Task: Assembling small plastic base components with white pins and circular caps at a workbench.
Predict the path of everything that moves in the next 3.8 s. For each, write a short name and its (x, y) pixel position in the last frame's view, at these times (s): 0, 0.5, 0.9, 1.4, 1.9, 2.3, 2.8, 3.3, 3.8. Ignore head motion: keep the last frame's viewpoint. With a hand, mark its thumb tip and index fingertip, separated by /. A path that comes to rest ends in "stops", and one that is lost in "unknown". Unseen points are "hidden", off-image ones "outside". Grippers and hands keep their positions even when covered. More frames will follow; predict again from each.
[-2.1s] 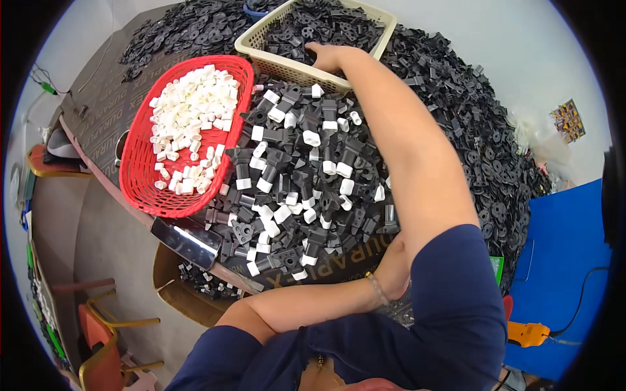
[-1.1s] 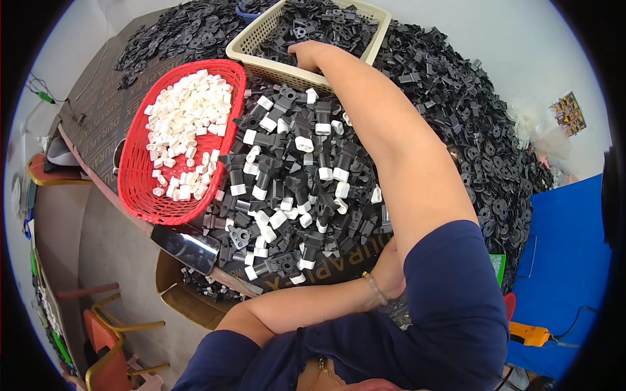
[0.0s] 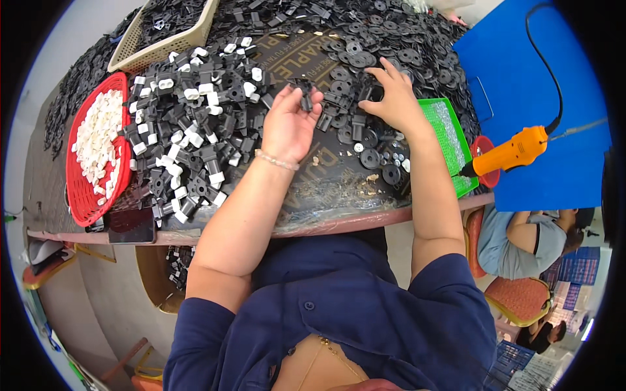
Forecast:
black plastic base half: (304, 93) (316, 91) (334, 100) (330, 98) (324, 98) (336, 105) (342, 105) (337, 97) (332, 95)
black plastic base cover: (372, 93) (369, 84) (349, 98) (345, 96) (353, 93) (345, 107) (348, 108) (338, 94) (333, 96)
left hand: (298, 90)/(300, 83) (311, 91)/(314, 80) (330, 101)/(339, 85) (323, 100)/(324, 81) (316, 98)/(318, 84) (330, 105)/(339, 98) (347, 125)/(344, 113) (338, 109)/(339, 109) (334, 102)/(334, 85)
right hand: (364, 105)/(368, 69) (362, 100)/(375, 65) (351, 124)/(351, 80) (342, 138)/(354, 78) (351, 116)/(358, 72) (349, 132)/(343, 79) (360, 108)/(358, 98) (381, 95)/(385, 80) (406, 166)/(409, 157)

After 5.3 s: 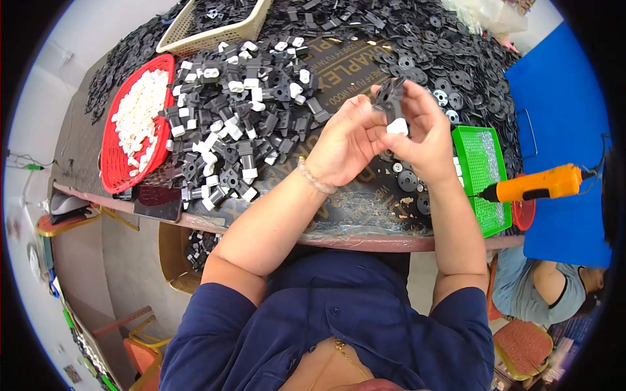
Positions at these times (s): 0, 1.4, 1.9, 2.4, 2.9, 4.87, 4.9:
black plastic base half: hidden (363, 116) (369, 114) (393, 133) (395, 137) (377, 122) (375, 123)
black plastic base cover: hidden hidden (440, 168) (430, 147) (408, 140) (378, 122) (376, 123)
left hand: (369, 103)/(377, 91) (367, 130)/(358, 103) (365, 113)/(372, 94) (387, 131)/(395, 117) (391, 135)/(401, 123) (387, 133)/(376, 104) (387, 133)/(376, 104)
right hand: (383, 135)/(394, 83) (413, 130)/(420, 111) (452, 174)/(452, 161) (434, 168)/(439, 162) (405, 166)/(418, 149) (415, 139)/(415, 121) (412, 139)/(412, 120)

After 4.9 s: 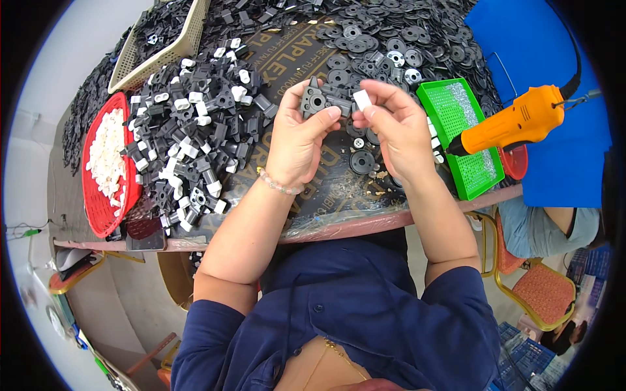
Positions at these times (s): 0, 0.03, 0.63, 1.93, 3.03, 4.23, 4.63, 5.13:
black plastic base half: (323, 102) (322, 103) (346, 109) hidden hidden hidden hidden hidden
black plastic base cover: (324, 102) (323, 103) (348, 109) hidden hidden hidden hidden hidden
white plastic cap: (362, 100) (358, 103) (372, 135) hidden hidden hidden hidden hidden
black plastic base piece: hidden hidden hidden (340, 107) (336, 101) (349, 108) (325, 95) (317, 97)
white plastic cap: hidden hidden hidden hidden hidden hidden (421, 122) (363, 110)
left hand: (335, 110)/(319, 83) (335, 110)/(318, 83) (345, 118)/(330, 78) (333, 118)/(341, 86) (314, 98)/(328, 99) (347, 125)/(345, 115) (329, 108)/(328, 96) (327, 105)/(308, 81)
right hand: (367, 108)/(364, 89) (364, 109)/(361, 89) (361, 154)/(343, 81) (353, 98)/(351, 96) (347, 110)/(337, 83) (367, 111)/(368, 100) (429, 131)/(427, 118) (366, 113)/(355, 98)

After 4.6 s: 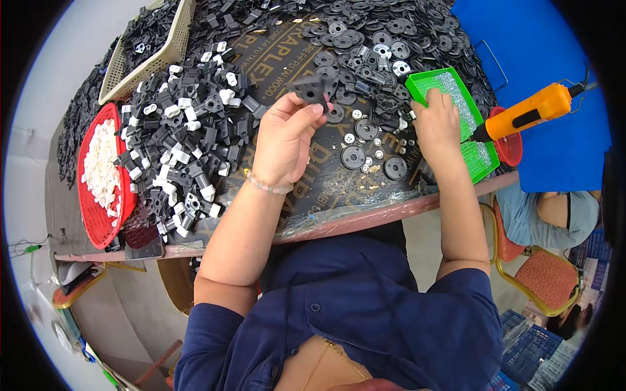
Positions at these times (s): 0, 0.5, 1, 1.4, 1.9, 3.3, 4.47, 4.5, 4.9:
black plastic base piece: (313, 93) (305, 95) (306, 93) (237, 59) hidden hidden hidden hidden hidden
white plastic cap: (413, 114) (353, 105) (336, 103) (247, 77) hidden hidden hidden hidden hidden
black plastic base half: hidden hidden hidden hidden hidden (313, 98) (327, 102) (327, 102) (338, 100)
black plastic base cover: hidden hidden hidden hidden hidden (365, 64) (338, 100) stops
left hand: (318, 106)/(316, 93) (315, 103)/(295, 79) (318, 100)/(300, 78) (264, 92)/(294, 87) (273, 95)/(294, 89) (319, 110)/(311, 91) (321, 106)/(324, 91) (321, 106)/(324, 91) (338, 112)/(346, 94)
right hand: (421, 122)/(419, 110) (355, 108)/(344, 93) (332, 112)/(333, 89) (233, 97)/(234, 44) (142, 77)/(165, 45) (367, 75)/(368, 66) (341, 131)/(336, 77) (339, 133)/(333, 79) (342, 125)/(340, 77)

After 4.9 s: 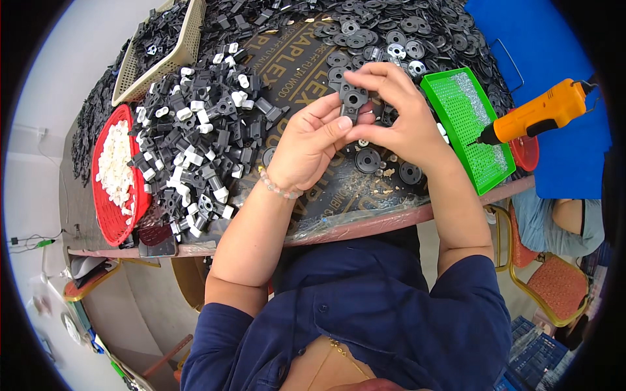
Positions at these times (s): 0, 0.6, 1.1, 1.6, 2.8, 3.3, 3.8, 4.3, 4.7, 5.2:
black plastic base half: (350, 103) (372, 110) (324, 100) (320, 101) (205, 84) hidden hidden hidden hidden hidden
black plastic base cover: (353, 100) (374, 109) (325, 100) (321, 101) (206, 83) hidden hidden hidden hidden hidden
white plastic cap: hidden hidden (415, 125) (421, 113) (213, 106) hidden hidden hidden hidden hidden
black plastic base half: hidden hidden hidden hidden hidden hidden (371, 75) (379, 83) (354, 94) (287, 75)
left hand: (350, 116)/(359, 97) (359, 130)/(357, 118) (332, 110)/(321, 84) (331, 107)/(311, 82) (281, 87)/(311, 77) (286, 92)/(303, 85) (342, 111)/(338, 89) (330, 104)/(327, 84) (346, 119)/(344, 84) (291, 82)/(287, 70)
right hand: (355, 128)/(352, 80) (405, 110)/(396, 99) (424, 113)/(423, 98) (416, 116)/(418, 107) (206, 133)/(198, 71) (357, 81)/(352, 63) (370, 81)/(373, 79) (391, 96)/(392, 82) (364, 88)/(358, 83) (333, 124)/(323, 99)

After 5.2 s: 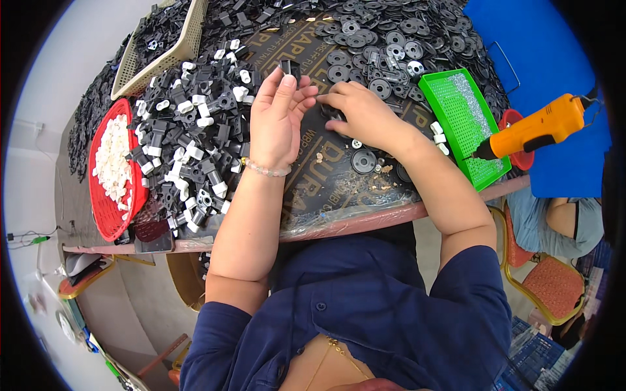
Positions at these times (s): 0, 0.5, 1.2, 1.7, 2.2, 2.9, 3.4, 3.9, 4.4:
black plastic base half: (291, 72) (70, 35) hidden hidden hidden hidden hidden hidden hidden
black plastic base cover: hidden (395, 51) (391, 62) (360, 85) (337, 106) (343, 114) (307, 91) (272, 93) (304, 104)
black plastic base half: hidden hidden hidden (344, 91) (328, 105) (338, 117) (306, 92) (272, 94) (303, 104)
white plastic cap: hidden hidden hidden hidden hidden hidden hidden (424, 126) (339, 105)
left hand: (294, 79)/(290, 68) (77, 42)/(88, 24) (288, 35)/(289, 29) (352, 103)/(349, 75) (320, 110)/(321, 93) (340, 130)/(339, 120) (311, 109)/(303, 90) (278, 96)/(265, 82) (319, 110)/(299, 88)
right hand: (333, 123)/(324, 98) (387, 55)/(388, 40) (390, 73)/(395, 53) (364, 92)/(358, 62) (348, 113)/(341, 83) (352, 114)/(351, 108) (437, 142)/(437, 131) (428, 130)/(424, 118) (344, 107)/(337, 92)

